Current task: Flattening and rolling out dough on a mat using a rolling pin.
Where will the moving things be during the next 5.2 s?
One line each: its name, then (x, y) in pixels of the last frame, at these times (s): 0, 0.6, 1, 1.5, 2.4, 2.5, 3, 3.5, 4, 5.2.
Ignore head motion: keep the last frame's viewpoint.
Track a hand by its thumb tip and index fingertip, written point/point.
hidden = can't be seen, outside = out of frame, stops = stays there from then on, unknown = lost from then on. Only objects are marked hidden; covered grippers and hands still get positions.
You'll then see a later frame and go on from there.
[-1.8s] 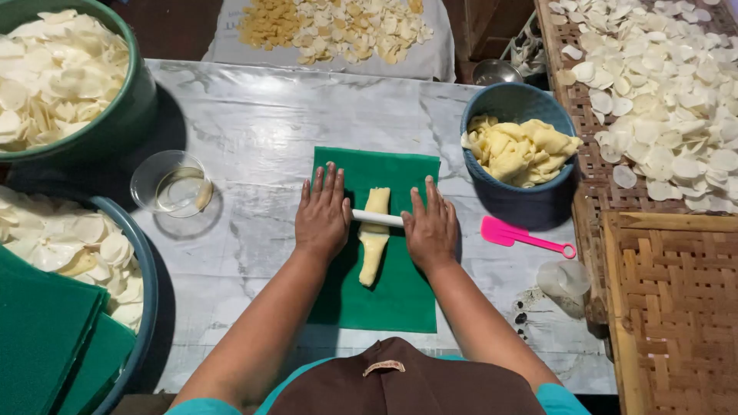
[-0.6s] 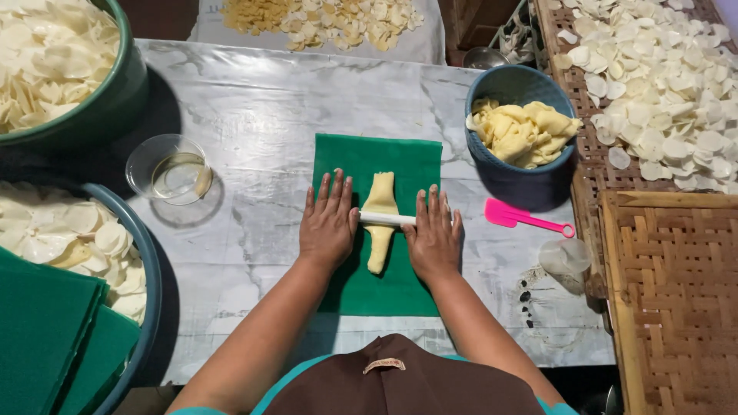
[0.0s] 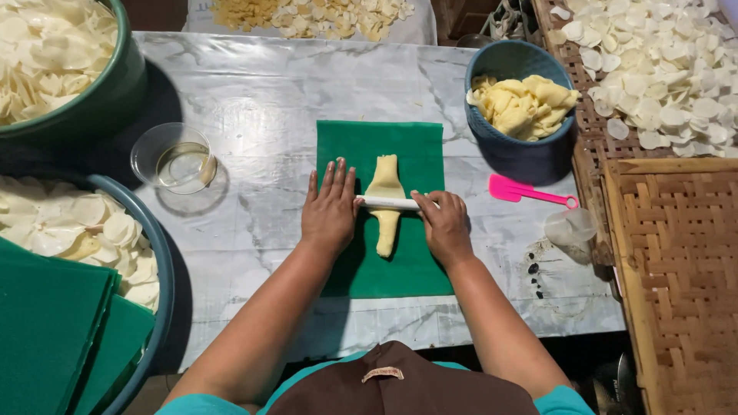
white rolling pin: (389, 203) (391, 190) (385, 189) (384, 190) (383, 182) (381, 185) (383, 185) (382, 186) (381, 180) (378, 186)
left hand: (363, 199)/(352, 169) (364, 170)/(347, 144) (354, 175)/(345, 153) (356, 176)/(343, 150) (350, 167)/(337, 144) (349, 172)/(339, 150) (350, 165)/(340, 142) (352, 169)/(339, 142) (365, 235)/(335, 200) (351, 179)/(352, 153)
right hand: (417, 214)/(412, 193) (411, 197)/(411, 178) (403, 193)/(416, 165) (395, 188)/(415, 159) (398, 180)/(404, 171) (398, 185)/(404, 161) (393, 185)/(414, 162) (402, 164)/(414, 152) (357, 170)/(358, 144) (394, 206)/(396, 179)

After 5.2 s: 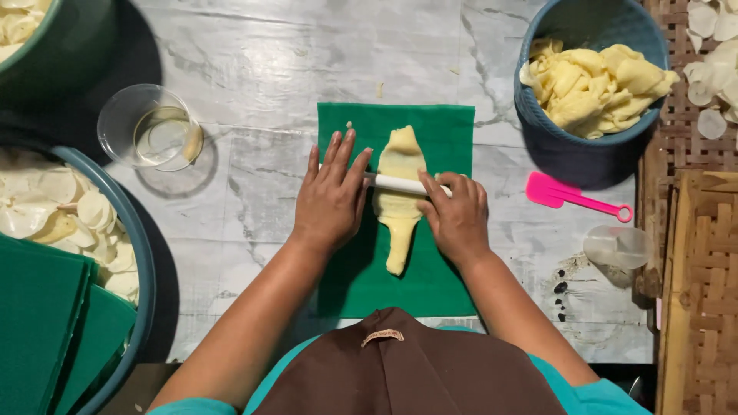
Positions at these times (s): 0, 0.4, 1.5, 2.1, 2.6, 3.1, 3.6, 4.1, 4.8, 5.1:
white rolling pin: (399, 184) (400, 143) (399, 169) (403, 171) (401, 207) (404, 192) (408, 185) (407, 177) (409, 152) (403, 122)
left hand: (368, 177)/(372, 148) (369, 128)/(360, 96) (367, 141)/(358, 100) (369, 135)/(352, 100) (371, 171)/(360, 133) (379, 229)/(347, 190) (381, 227)/(365, 183) (378, 225)/(368, 183) (373, 137)/(368, 114) (363, 121)/(365, 83)
right hand: (414, 205)/(420, 175) (418, 151)/(425, 111) (425, 148)/(449, 112) (417, 182)/(434, 145) (423, 199)/(446, 162) (378, 196)/(379, 161) (381, 194)/(388, 157) (382, 183)/(381, 150) (445, 178)/(440, 152) (442, 141)/(439, 111)

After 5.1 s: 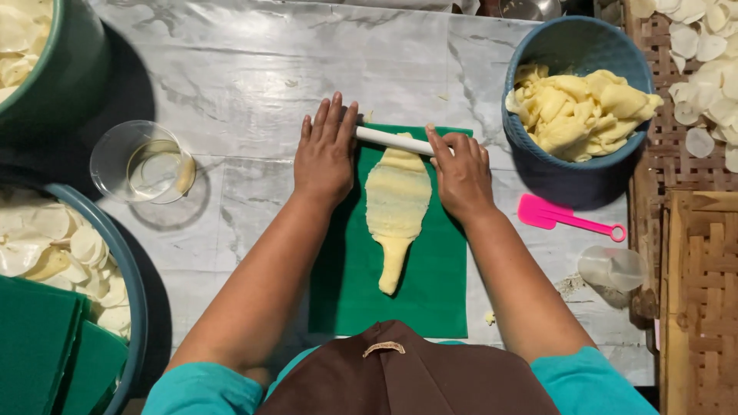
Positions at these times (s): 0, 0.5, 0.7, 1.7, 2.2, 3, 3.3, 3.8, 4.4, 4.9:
white rolling pin: (393, 141) (392, 166) (392, 167) (392, 155) (394, 192) (387, 204) (388, 219) (394, 210) (394, 211) (396, 192)
strip of yellow dough: (397, 210) (396, 217) (396, 216) (394, 221) (398, 213) (393, 178) (393, 189) (393, 185) (389, 187) (384, 195)
green rolling mat: (392, 229) (392, 229) (392, 229) (393, 236) (394, 235) (388, 199) (386, 211) (388, 205) (386, 208) (389, 212)
left hand: (353, 141)/(354, 104) (357, 171)/(353, 136) (359, 167)/(351, 136) (367, 242)/(342, 205) (388, 285)/(365, 238) (356, 181)/(345, 153) (353, 205)/(346, 170) (380, 268)/(354, 230) stops
right hand: (432, 157)/(428, 129) (419, 182)/(429, 142) (416, 183)/(434, 145) (370, 129)/(388, 85) (419, 196)/(410, 183) (407, 200)/(420, 168) (407, 219)/(420, 186) (366, 221)/(374, 185) (367, 211)/(377, 177) (371, 166)/(387, 129)

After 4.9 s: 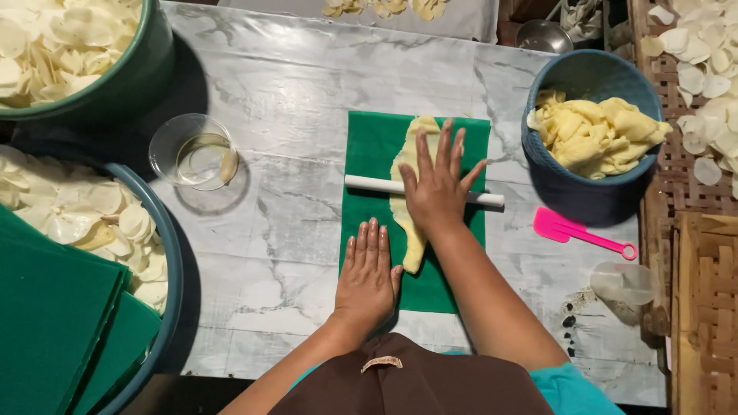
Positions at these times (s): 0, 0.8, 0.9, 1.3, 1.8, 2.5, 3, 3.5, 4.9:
white rolling pin: (424, 191) (428, 179) (430, 165) (424, 193) (428, 182) (425, 184) (430, 156) (429, 195) (427, 232)
strip of yellow dough: (413, 194) (414, 196) (415, 196) (415, 194) (416, 197) (415, 197) (413, 195) (425, 188) (431, 193)
left hand: (403, 267)/(383, 227) (401, 268)/(383, 228) (402, 268)/(383, 228) (400, 266)/(382, 227) (398, 269)/(381, 230) (398, 270)/(379, 231) (398, 268)/(380, 230) (395, 258)/(388, 232) (394, 227)/(397, 204)
right hand: (403, 165)/(420, 131) (397, 158)/(413, 129) (403, 121)/(425, 94) (390, 194)/(404, 160) (395, 162)/(416, 127) (392, 164)/(416, 127) (405, 98)/(432, 65) (438, 209)/(427, 189) (445, 246)/(451, 213)

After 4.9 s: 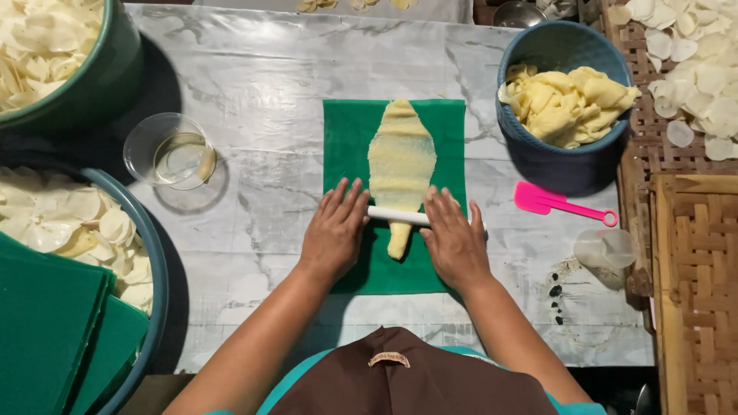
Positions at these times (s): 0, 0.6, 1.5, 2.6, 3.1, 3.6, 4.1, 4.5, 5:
white rolling pin: (401, 217) (402, 198) (402, 138) (406, 102) (395, 218) (407, 203) (400, 205) (402, 225) (401, 230)
left hand: (369, 214)/(369, 191) (387, 256)/(360, 215) (385, 269)/(364, 226) (387, 269)/(366, 226) (357, 226)/(356, 199) (378, 169)/(365, 139) (368, 168)/(352, 141) (365, 197)/(352, 166) (372, 192)/(351, 157)
right hand: (421, 229)/(424, 196) (376, 225)/(384, 187) (372, 112)/(383, 83) (454, 113)/(444, 105) (459, 241)/(435, 215) (428, 185)/(444, 154) (418, 188)/(439, 154) (434, 234)/(427, 216) (422, 216)/(434, 180)

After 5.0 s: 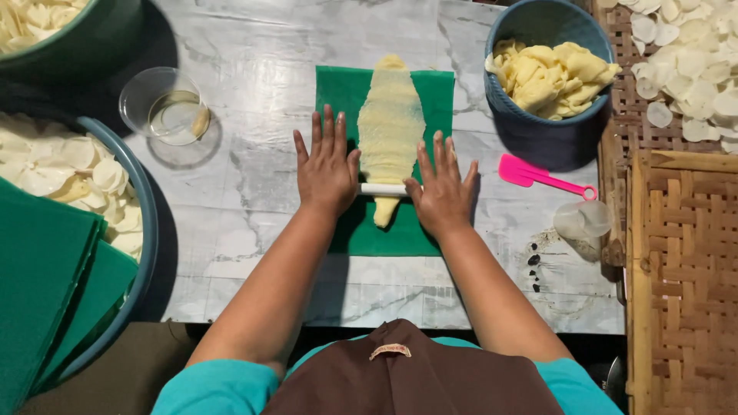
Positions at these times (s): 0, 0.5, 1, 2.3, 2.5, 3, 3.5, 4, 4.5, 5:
white rolling pin: (385, 190) (386, 191) (386, 187) (386, 205) (384, 205) (383, 177) (386, 179) (387, 168) (382, 202) (381, 154)
left hand: (359, 150)/(341, 115) (358, 153)/(349, 121) (357, 160)/(350, 125) (359, 195)/(353, 157) (357, 187)/(351, 154) (364, 118)/(350, 85) (363, 164)/(359, 127) (364, 115)/(347, 71) (354, 208)/(352, 170) (366, 78)/(353, 41)
right hand: (406, 177)/(420, 143) (414, 198)/(413, 172) (404, 202)/(412, 169) (403, 217)/(412, 183) (416, 215)/(404, 192) (404, 149)/(422, 117) (417, 190)/(409, 166) (411, 128)/(424, 89) (400, 218)/(417, 182) (414, 104)/(438, 78)

